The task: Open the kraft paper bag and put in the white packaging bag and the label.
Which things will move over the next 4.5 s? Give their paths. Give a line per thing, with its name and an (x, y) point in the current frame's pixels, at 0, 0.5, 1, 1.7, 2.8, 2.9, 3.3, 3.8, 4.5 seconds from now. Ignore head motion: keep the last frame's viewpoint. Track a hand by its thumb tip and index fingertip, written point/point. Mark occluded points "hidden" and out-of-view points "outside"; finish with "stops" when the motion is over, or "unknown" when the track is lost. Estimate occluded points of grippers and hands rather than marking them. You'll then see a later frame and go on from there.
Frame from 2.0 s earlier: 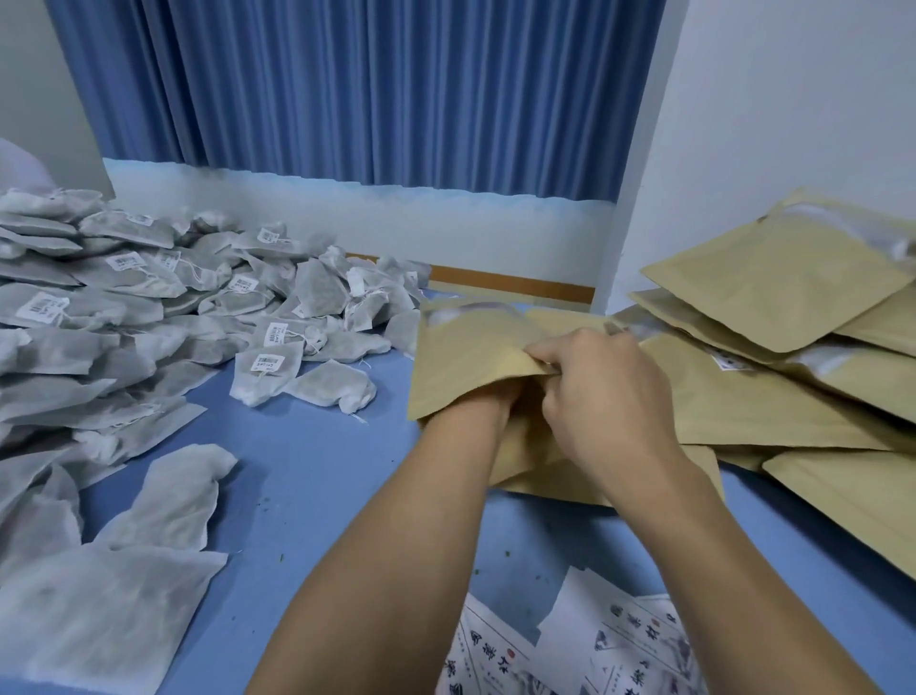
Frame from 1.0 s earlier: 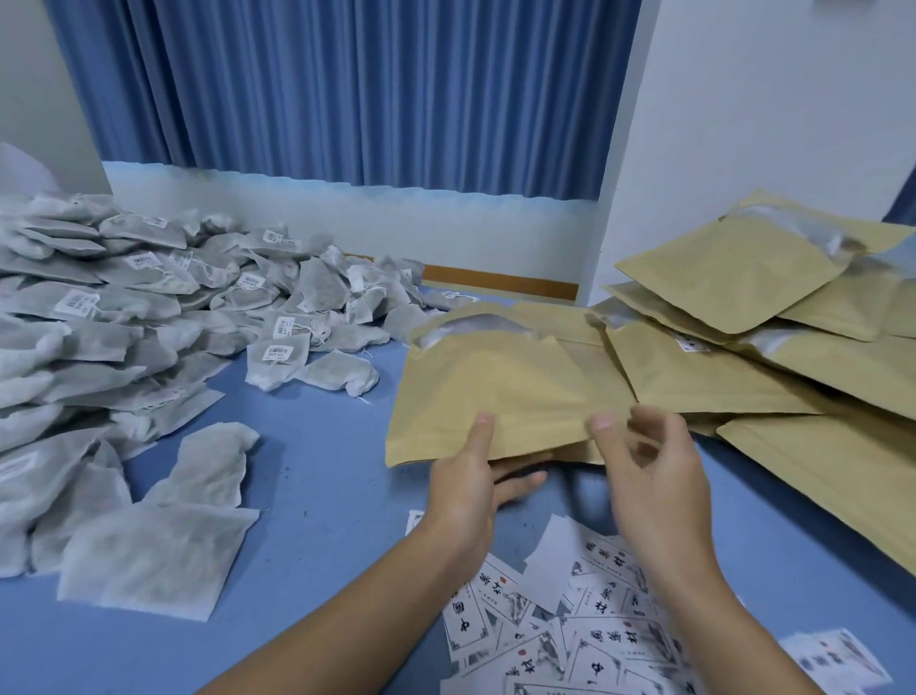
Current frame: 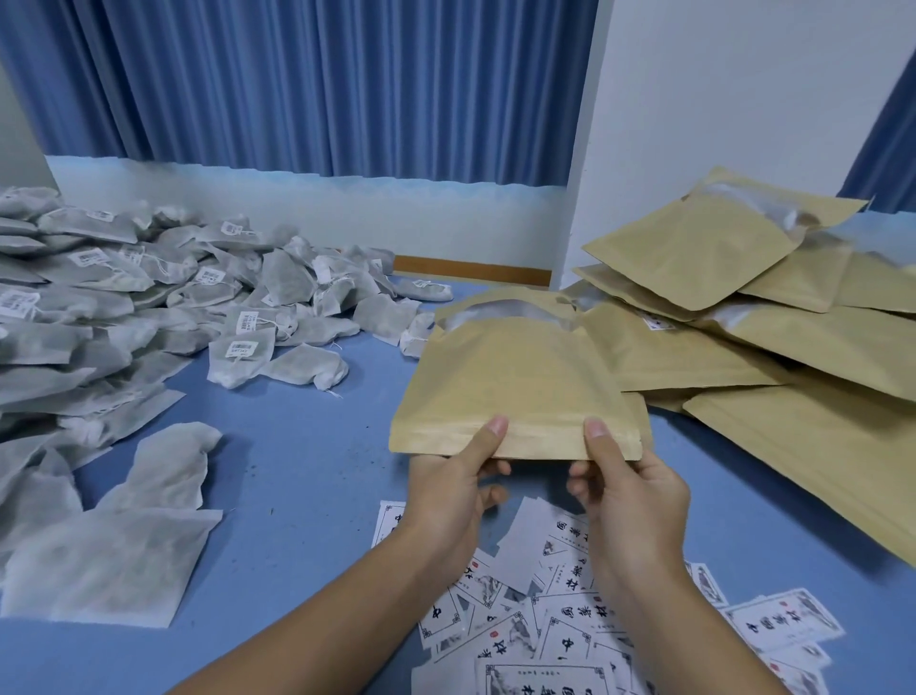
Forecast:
kraft paper bag: (515, 380) (526, 379) (545, 388) (662, 288) (896, 309) stops
kraft paper bag: (694, 246) (694, 246) (694, 246) (694, 246) (694, 246) (694, 246) (694, 246) (694, 246) (637, 262)
kraft paper bag: (501, 410) (501, 410) (501, 410) (501, 410) (535, 367) (531, 367) (517, 361) (487, 345) (520, 377)
left hand: (512, 426)/(499, 424) (475, 405)/(490, 424) (510, 421)/(511, 475) (581, 320)/(590, 307) (562, 446)/(544, 369) (557, 444)/(537, 374) (526, 426)/(518, 396) (465, 380)/(483, 368) (588, 305)/(606, 290)
right hand: (586, 423)/(582, 430) (568, 430)/(572, 432) (534, 428)/(525, 449) (676, 359)/(683, 329) (564, 374)/(543, 376) (564, 374)/(545, 379) (524, 403)/(515, 383) (529, 349)/(521, 360) (635, 346)/(608, 287)

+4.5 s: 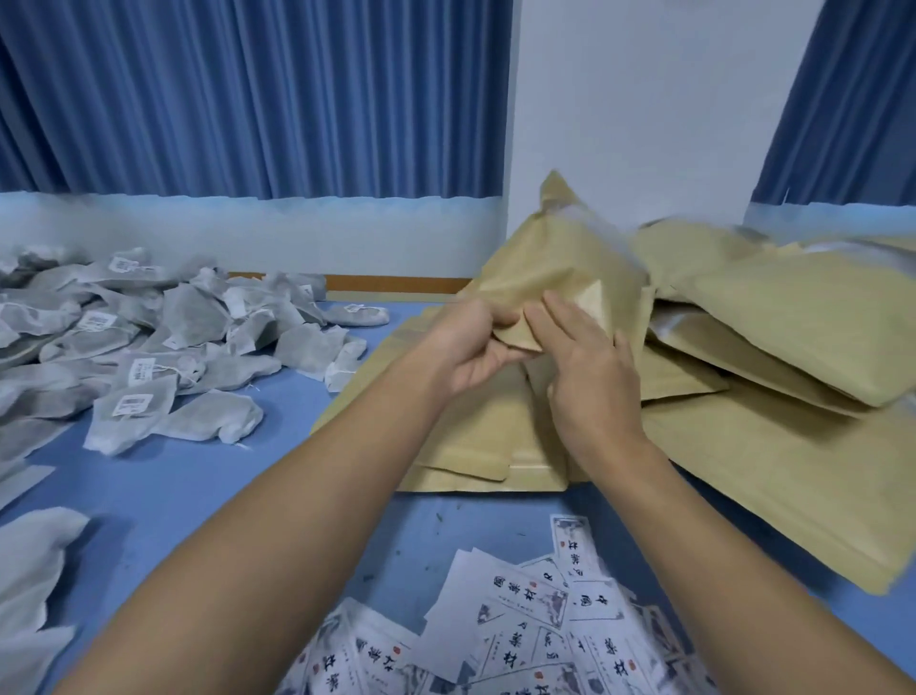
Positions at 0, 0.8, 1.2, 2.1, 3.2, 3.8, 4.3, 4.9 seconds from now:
kraft paper bag: (565, 272) (707, 253) stops
kraft paper bag: (451, 408) (442, 382) (445, 374) (414, 377) (427, 396) (386, 373) (395, 357) (410, 365)
left hand: (515, 323)/(535, 305) (451, 491)/(479, 384) (448, 402)/(419, 408) (435, 395)/(406, 428) (411, 442)/(413, 478) (427, 433)/(421, 442) (440, 381)/(445, 378) (469, 453)/(464, 439)
right hand: (569, 364)/(534, 302) (534, 351)/(534, 333) (439, 407)/(448, 394) (454, 382)/(457, 398) (468, 385)/(465, 397) (457, 377)/(442, 392) (465, 368)/(434, 369) (496, 370)/(454, 322)

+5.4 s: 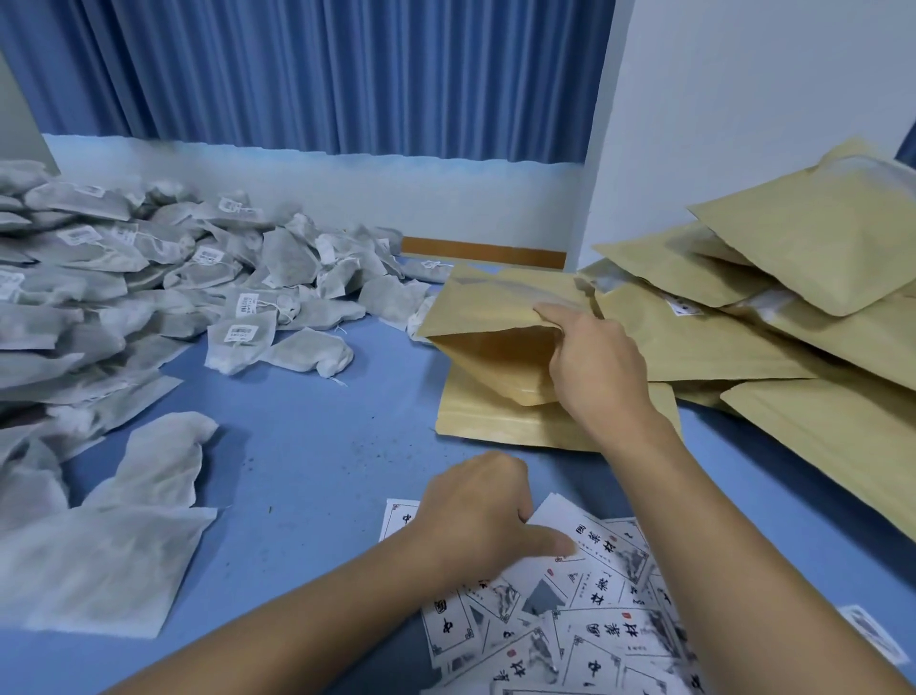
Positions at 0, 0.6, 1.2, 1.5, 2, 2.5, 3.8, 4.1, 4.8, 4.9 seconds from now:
kraft paper bag: (504, 327) (488, 323) (484, 312) (468, 306) (469, 287) (482, 274) (487, 272) (494, 281) (488, 280) (484, 277)
white sachet: (309, 353) (309, 353) (303, 348) (371, 301) hidden hidden hidden hidden hidden hidden
white paper label: (541, 527) (525, 405) (513, 310) (497, 301) hidden hidden hidden hidden hidden hidden
left hand: (577, 538)/(514, 512) (507, 359)/(511, 335) (368, 361)/(346, 337) (362, 325)/(373, 298) (492, 321)/(498, 323) (434, 295)/(449, 298) (513, 297)/(520, 291) (415, 307)/(399, 290) (492, 304)/(502, 293) (502, 293)/(500, 289)
right hand: (580, 345)/(535, 302) (554, 345)/(514, 314) (553, 315)/(517, 294) (528, 314)/(508, 302) (534, 291)/(513, 283) (544, 287)/(521, 274) (550, 278)/(528, 254) (553, 287)/(531, 262) (551, 283)/(524, 258) (547, 291)/(517, 266)

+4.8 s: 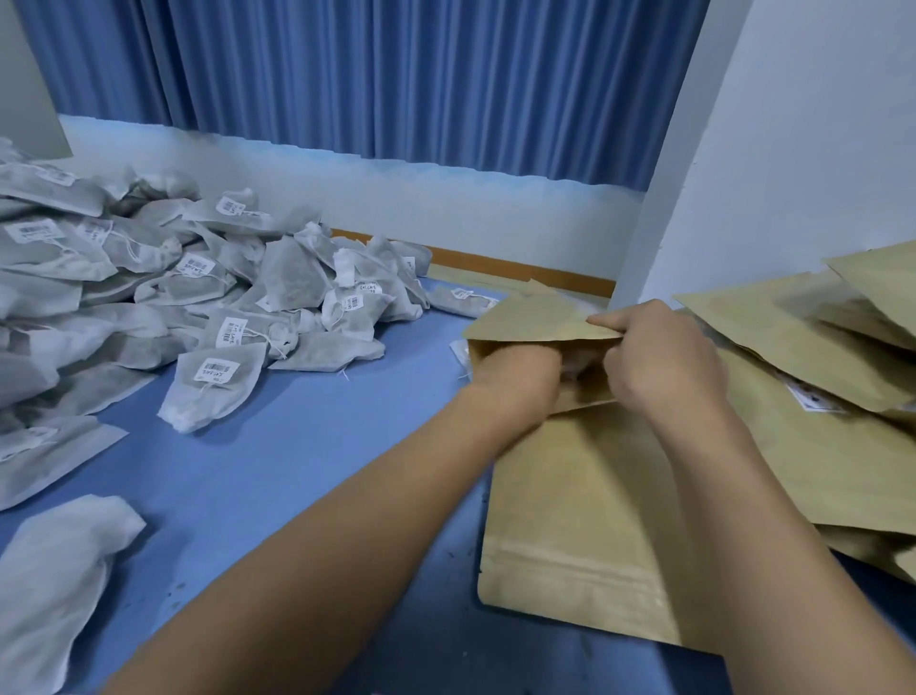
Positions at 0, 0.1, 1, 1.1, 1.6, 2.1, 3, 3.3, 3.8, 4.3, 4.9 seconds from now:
kraft paper bag: (541, 332) (537, 329) (543, 331) (545, 330) (542, 330) (532, 332) (529, 331) (508, 324) (551, 329) (534, 676) outside
white sachet: (329, 350) (329, 350) (329, 350) (329, 350) (329, 350) (329, 350) (573, 377) hidden hidden hidden hidden
left hand: (542, 363)/(555, 347) (554, 346)/(549, 338) (480, 387)/(479, 397) (458, 363)/(468, 368) (573, 362)/(565, 370) (510, 352)/(525, 349) (532, 398)/(538, 387) unknown
right hand: (630, 349)/(592, 308) (622, 359)/(581, 318) (618, 348)/(598, 304) (621, 347)/(601, 304) (618, 356)/(577, 316) (611, 348)/(585, 302) (607, 352)/(577, 305) (594, 355)/(540, 306) (644, 312)/(615, 265) (626, 594)/(597, 525) (730, 573)/(713, 618)

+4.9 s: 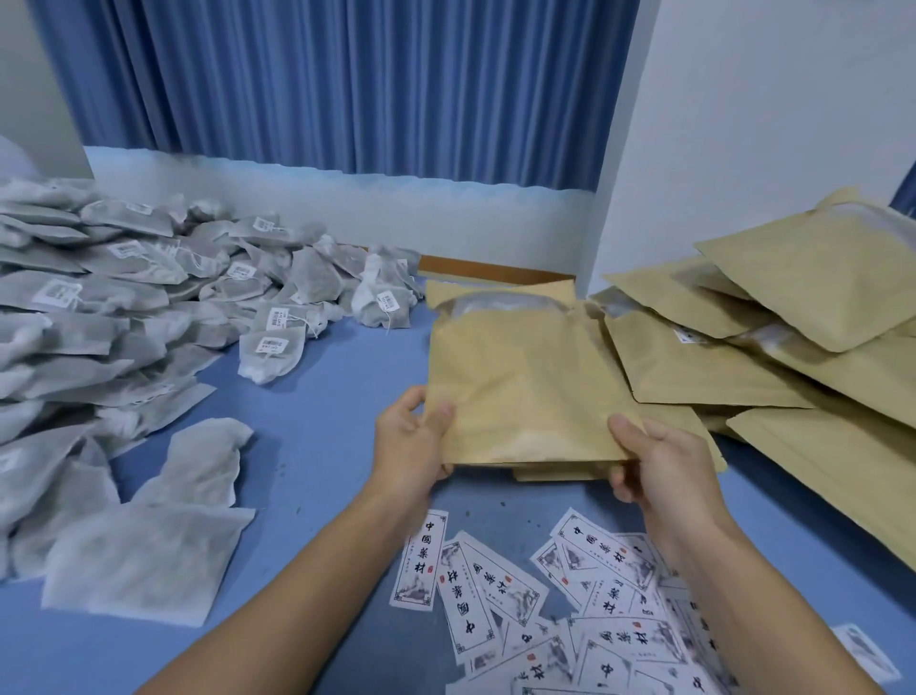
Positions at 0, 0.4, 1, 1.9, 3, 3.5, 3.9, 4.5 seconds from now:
kraft paper bag: (522, 380) (532, 387) (506, 396) (538, 396) (664, 314) (741, 251) stops
kraft paper bag: (651, 423) (651, 423) (651, 423) (651, 423) (651, 423) (651, 423) (727, 338) (615, 329)
stack of flat kraft bags: (558, 470) (558, 470) (558, 470) (558, 470) (558, 470) (558, 470) (566, 403) (553, 388)
left hand: (451, 400)/(456, 404) (493, 401)/(507, 407) (525, 436)/(526, 438) (533, 442)/(520, 445) (591, 375)/(592, 362) (728, 288)/(686, 279) (647, 491)/(644, 380) (585, 401)/(571, 356)
right hand: (609, 418)/(601, 443) (611, 420)/(597, 435) (588, 423)/(585, 450) (570, 443)/(570, 459) (663, 377)/(663, 361) (756, 284)/(752, 279) (655, 362)/(635, 351) (595, 350)/(592, 363)

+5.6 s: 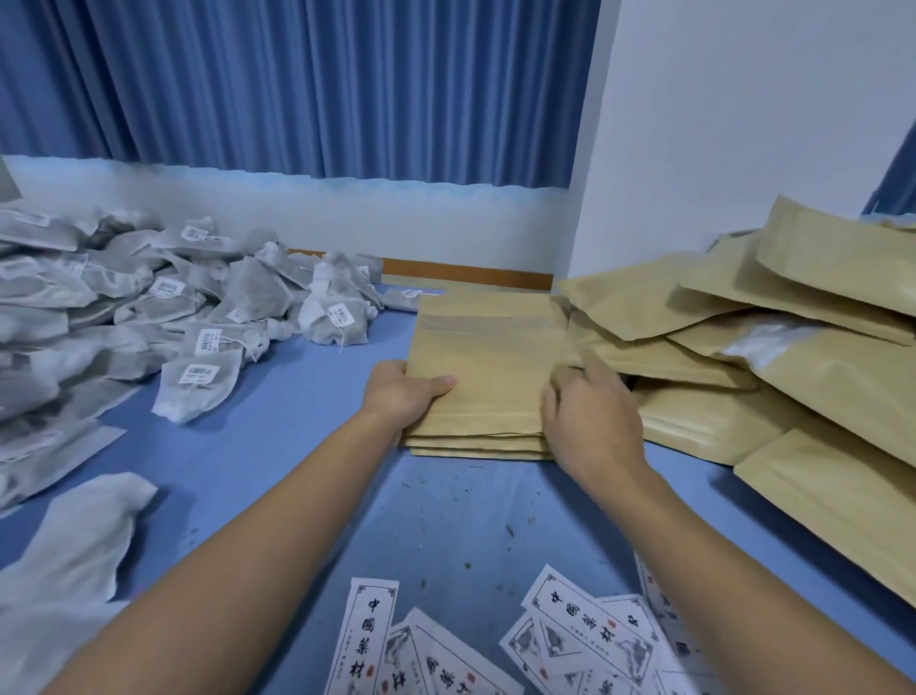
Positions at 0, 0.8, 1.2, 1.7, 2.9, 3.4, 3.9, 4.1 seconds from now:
kraft paper bag: (490, 365) (327, 429) (338, 437) (355, 431) (330, 381) (384, 364) (400, 365) (405, 406)
stack of flat kraft bags: (487, 401) (435, 358) stops
left hand: (456, 379)/(435, 381) (425, 398)/(417, 434) (432, 411)/(415, 437) (420, 438)/(428, 453) (476, 411)/(476, 416) (470, 388)/(473, 378) (517, 400)/(514, 379) (516, 457)/(510, 452)
right hand: (550, 379)/(556, 391) (417, 443)/(417, 452) (426, 445)/(417, 433) (429, 443)/(422, 458) (526, 381)/(517, 394) (498, 385)/(484, 386) (528, 348)/(496, 303) (519, 361)/(477, 330)

